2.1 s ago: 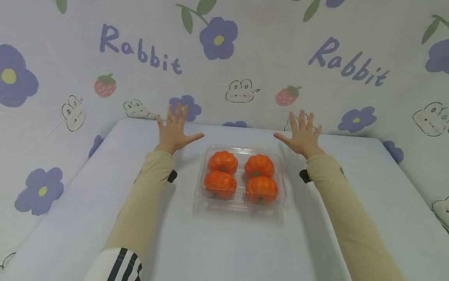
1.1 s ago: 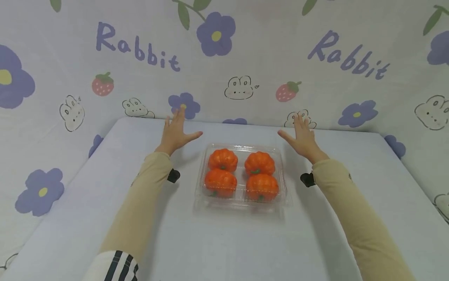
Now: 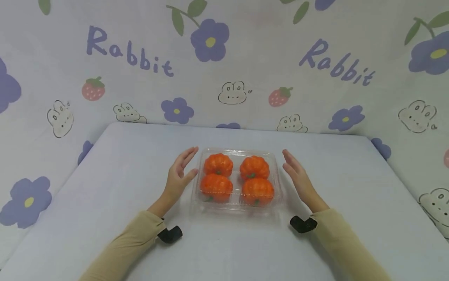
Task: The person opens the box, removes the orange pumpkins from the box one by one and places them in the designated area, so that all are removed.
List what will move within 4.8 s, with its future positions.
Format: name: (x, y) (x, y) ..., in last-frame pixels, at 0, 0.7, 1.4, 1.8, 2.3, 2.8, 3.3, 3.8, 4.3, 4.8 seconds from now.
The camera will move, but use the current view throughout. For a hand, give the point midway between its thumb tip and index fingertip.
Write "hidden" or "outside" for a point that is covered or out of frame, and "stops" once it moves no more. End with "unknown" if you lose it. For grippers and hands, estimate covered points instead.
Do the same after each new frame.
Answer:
left hand: (202, 156) (203, 178) (207, 185) (207, 184) (208, 186) (206, 186) (205, 186) (204, 184) (206, 187) (206, 187)
right hand: (281, 154) (279, 178) (276, 191) (275, 188) (274, 188) (275, 188) (276, 188) (276, 188) (279, 183) (282, 167)

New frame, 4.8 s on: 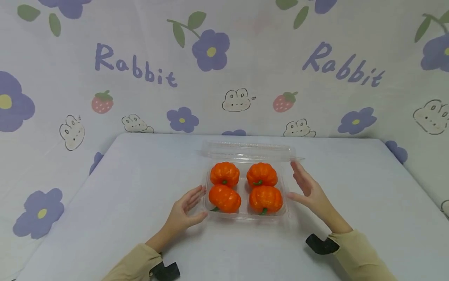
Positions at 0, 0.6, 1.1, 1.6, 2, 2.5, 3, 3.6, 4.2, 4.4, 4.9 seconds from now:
clear plastic clamshell box: (245, 181) (245, 171) (247, 168) (245, 172) (245, 174) stops
right hand: (287, 174) (284, 150) (281, 142) (279, 145) (278, 151) (280, 151) (288, 144) (283, 165) (277, 187) (275, 190) (273, 193)

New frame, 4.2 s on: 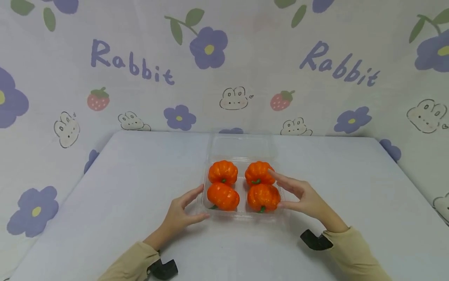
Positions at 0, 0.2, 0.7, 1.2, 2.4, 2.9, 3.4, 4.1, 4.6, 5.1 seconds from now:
small orange pumpkin: (264, 197) (264, 197) (265, 196) (263, 197) (262, 197) (265, 195) (268, 193) (275, 184) (288, 171) (300, 169)
right hand: (274, 185) (272, 188) (270, 191) (269, 191) (268, 193) (272, 191) (275, 183) (282, 176) (296, 165) (306, 162)

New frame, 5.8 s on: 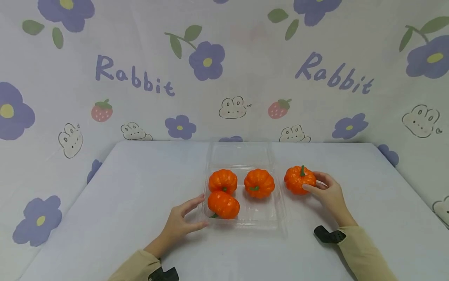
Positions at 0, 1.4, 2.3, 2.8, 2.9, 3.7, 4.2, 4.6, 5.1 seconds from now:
right hand: (304, 174) (306, 175) (304, 164) (284, 172) (281, 172) (260, 179) stops

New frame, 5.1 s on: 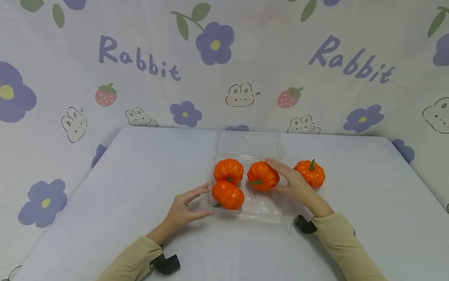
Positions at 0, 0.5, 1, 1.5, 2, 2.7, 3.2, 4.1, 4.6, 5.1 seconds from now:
small orange pumpkin: (263, 176) (264, 177) (267, 178) (268, 178) (269, 176) (281, 170) (290, 167) (328, 158) (344, 162) (347, 171)
right hand: (268, 172) (268, 174) (269, 173) (270, 171) (274, 172) (284, 163) (293, 162) (329, 157) (345, 161) (347, 169)

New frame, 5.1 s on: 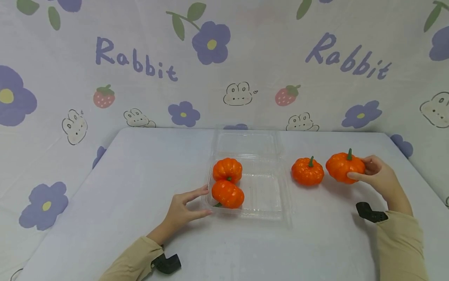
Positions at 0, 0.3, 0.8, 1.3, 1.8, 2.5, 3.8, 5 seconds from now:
right hand: (345, 166) (344, 169) (344, 172) (342, 173) (342, 169) (342, 168) (347, 154) (323, 147)

